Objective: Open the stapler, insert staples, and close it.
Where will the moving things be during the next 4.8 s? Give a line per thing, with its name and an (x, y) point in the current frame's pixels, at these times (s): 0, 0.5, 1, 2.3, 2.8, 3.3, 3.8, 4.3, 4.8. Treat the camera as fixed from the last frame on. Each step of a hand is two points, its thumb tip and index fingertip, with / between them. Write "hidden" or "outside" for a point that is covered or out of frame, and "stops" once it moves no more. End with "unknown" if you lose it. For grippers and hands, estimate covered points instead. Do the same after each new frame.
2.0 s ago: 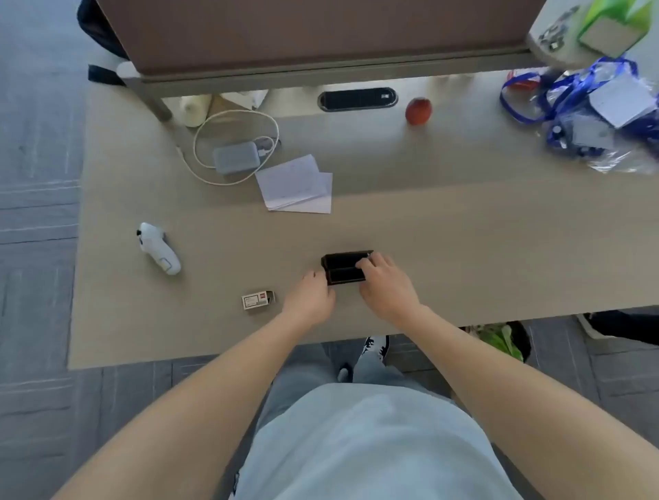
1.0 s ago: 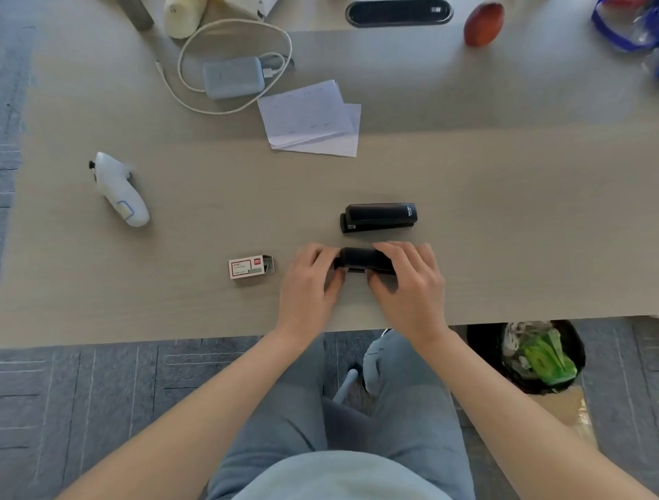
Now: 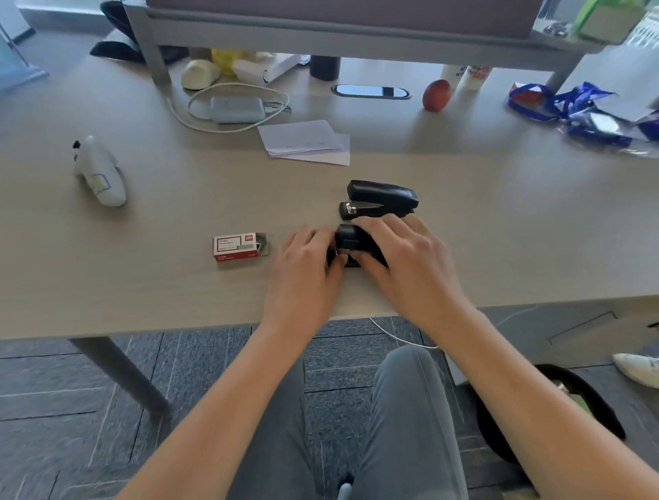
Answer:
black stapler: (362, 244) (388, 249) (397, 247) (372, 243) (372, 243) (372, 243) (372, 243) (372, 243) (387, 244)
red and white staple box: (239, 246) (239, 246) (239, 246) (245, 252) (253, 252) (256, 254) (257, 253) (240, 253) (240, 253)
small strip of staples: hidden hidden hidden hidden hidden hidden (280, 229) (385, 226) (395, 234)
left hand: (338, 253)/(337, 246) (337, 251)/(334, 243) (325, 248)/(320, 234) (215, 241)/(221, 236) (250, 262)/(245, 233) (247, 260)/(248, 239) (249, 263)/(239, 228) (350, 266)/(335, 219) (354, 267)/(323, 218)
right hand: (360, 250)/(360, 221) (430, 209)/(428, 206) (432, 230)/(419, 258) (262, 255)/(259, 231) (272, 244)/(267, 242) (271, 243)/(271, 248) (285, 222)/(281, 222) (387, 234)/(383, 217) (404, 231)/(396, 227)

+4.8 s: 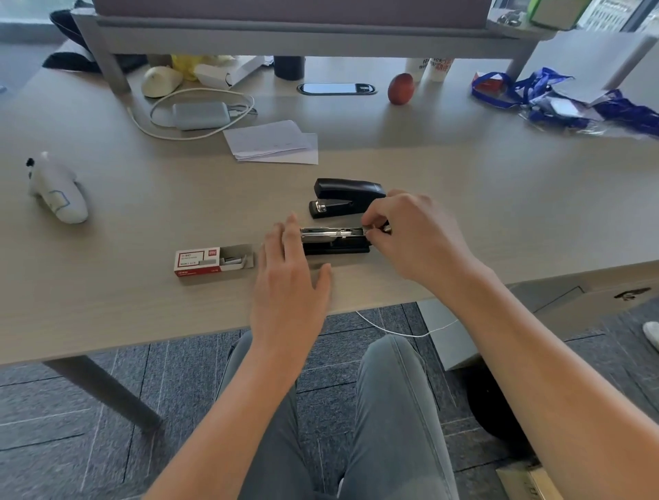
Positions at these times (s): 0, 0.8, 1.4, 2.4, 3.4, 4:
black stapler: (348, 239) (338, 241) (337, 243) (341, 242) (333, 234) (315, 235)
small strip of staples: (364, 229) (354, 229) (349, 233) hidden hidden hidden
left hand: (326, 265)/(291, 218) (322, 267)/(296, 230) (322, 262)/(290, 225) (300, 268)/(303, 224) (307, 264)/(289, 211) (294, 219)/(278, 187)
right hand: (371, 225)/(363, 222) (362, 226)/(350, 222) (368, 230)/(355, 220) (338, 246)/(328, 230) (345, 233)/(339, 213) (329, 245)/(325, 217)

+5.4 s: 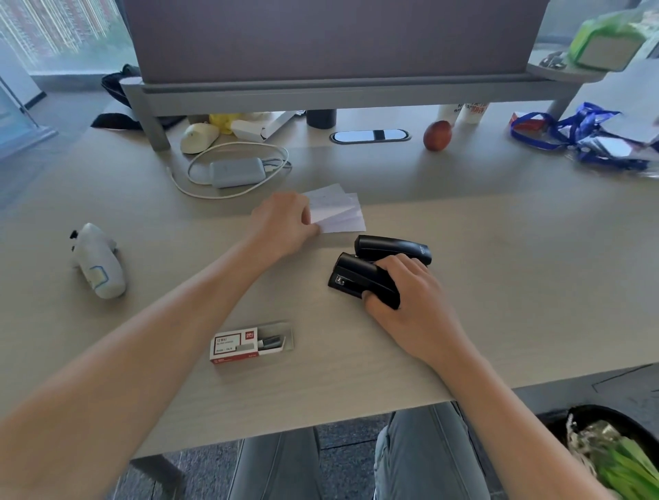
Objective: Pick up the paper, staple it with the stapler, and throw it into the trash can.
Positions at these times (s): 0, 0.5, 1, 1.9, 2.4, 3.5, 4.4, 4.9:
black stapler: (364, 279) (367, 276) (419, 304) (419, 349) (419, 351) (425, 351) (416, 320) (416, 320)
white paper sheet: (324, 204) (356, 201) (369, 213) (400, 276) (403, 294) (374, 282) (408, 305) (456, 328)
left hand: (315, 226)/(305, 224) (309, 193)/(318, 200) (316, 213)/(341, 212) (346, 261)/(366, 261) (352, 272)/(372, 273) (329, 299)/(343, 302) (342, 307)/(364, 288) (375, 308)/(389, 321)
right hand: (368, 293)/(371, 274) (369, 292)/(379, 274) (428, 285)/(420, 326) (417, 311)/(392, 331) (417, 310)/(390, 337) (397, 355)/(397, 347) (451, 305)/(457, 270) (489, 282)/(486, 297)

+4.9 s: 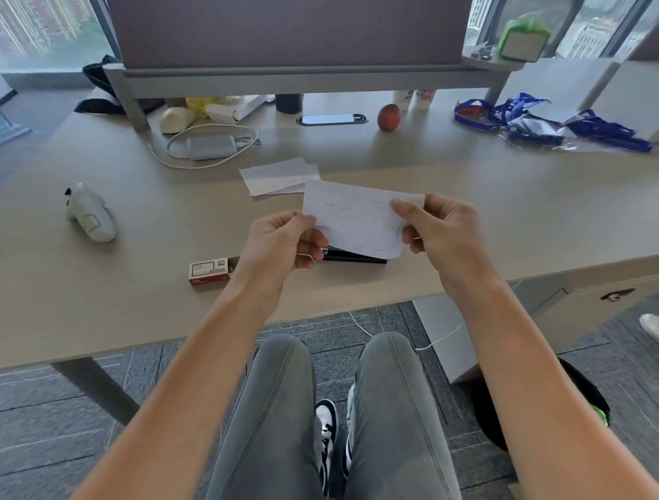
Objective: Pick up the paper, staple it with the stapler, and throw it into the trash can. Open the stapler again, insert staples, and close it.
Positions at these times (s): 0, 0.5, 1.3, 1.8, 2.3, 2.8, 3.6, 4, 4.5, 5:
black stapler: (353, 257) (353, 257) (353, 257) (353, 257) (353, 257) (353, 257) (353, 257) (353, 257) (334, 226) (325, 219)
black stapler: (334, 198) (334, 198) (334, 198) (334, 198) (334, 198) (334, 198) (334, 198) (334, 198) (343, 202) (374, 204)
white paper sheet: (359, 218) (414, 225) outside (654, 431) (603, 420) (559, 393) (540, 393) stops
left hand: (313, 223)/(322, 228) (347, 201)/(379, 229) (619, 378)/(636, 387) (610, 386)/(616, 384) (564, 439)/(528, 416) (553, 430)/(515, 414) (507, 371)/(480, 342) (393, 273)/(374, 258) (346, 254)/(335, 214) (341, 248)/(327, 207)
right hand: (396, 200)/(395, 213) (471, 215)/(456, 232) outside outside (593, 443)/(601, 447) (561, 415)/(559, 418) (543, 323)/(536, 327) (412, 258)/(410, 245) (369, 207)/(369, 194) (385, 207)/(380, 190)

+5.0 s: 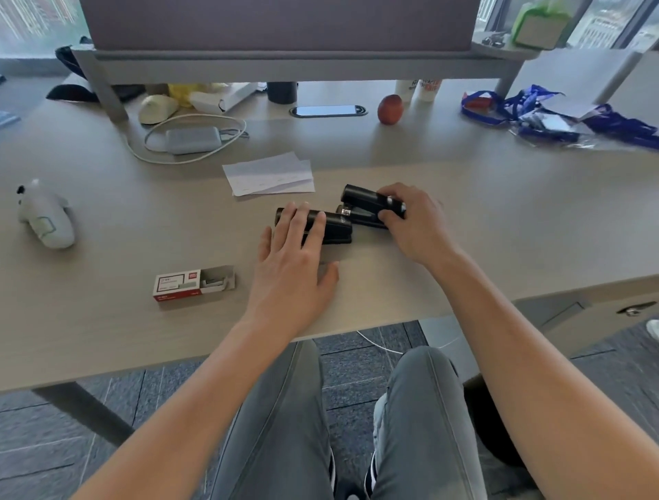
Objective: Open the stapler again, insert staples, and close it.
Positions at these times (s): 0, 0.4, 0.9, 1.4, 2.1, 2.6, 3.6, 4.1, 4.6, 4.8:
black stapler: (373, 206) (399, 245) (323, 269) (317, 272) (351, 276) (321, 285) (321, 285) (321, 285) (321, 285) (317, 290)
red and white staple box: (191, 283) (191, 283) (191, 283) (191, 283) (191, 283) (191, 283) (208, 279) (215, 279) (195, 282) (195, 282)
small strip of staples: hidden hidden hidden hidden hidden hidden hidden (215, 268) (316, 228) (342, 241)
left hand: (332, 260)/(317, 212) (349, 271)/(324, 218) (313, 318)/(276, 266) (310, 316)/(276, 271) (310, 314)/(274, 268) (261, 312)/(244, 284) (207, 309)/(185, 266) (207, 307)/(183, 262) (281, 309)/(262, 245) (317, 311)/(283, 253)
right hand: (384, 212)/(379, 192) (413, 251)/(405, 231) (330, 277)/(320, 246) (317, 278)/(319, 249) (397, 247)/(381, 274) (305, 272)/(302, 284) (208, 284)/(209, 280) (216, 265)/(215, 267) (323, 228)/(309, 223) (339, 236)/(332, 233)

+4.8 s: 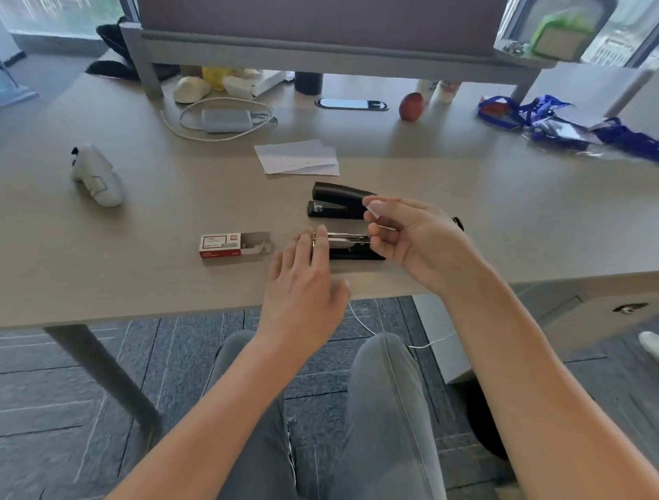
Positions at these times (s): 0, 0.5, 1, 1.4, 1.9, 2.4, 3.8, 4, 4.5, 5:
black stapler: (355, 246) (371, 245) (367, 244) (366, 244) (363, 245) (360, 245) (348, 242) (372, 242) (384, 239) (358, 237)
small strip of staples: (373, 212) (382, 227) (378, 235) (378, 234) (377, 236) (375, 235) hidden hidden hidden hidden
left hand: (344, 274)/(317, 221) (351, 271)/(320, 221) (349, 273)/(319, 223) (348, 274)/(317, 224) (348, 275)/(314, 228) (348, 275)/(315, 228) (345, 275)/(308, 232) (347, 277)/(325, 227) (348, 275)/(324, 227) (350, 274)/(320, 217)
right hand: (370, 207)/(364, 204) (384, 225)/(381, 225) (382, 229)/(373, 231) (382, 234)/(374, 232) (383, 233)/(373, 233) (380, 230)/(370, 228) (364, 243)/(335, 227) (385, 244)/(378, 243) (413, 223)/(414, 218) (370, 238)/(355, 206)

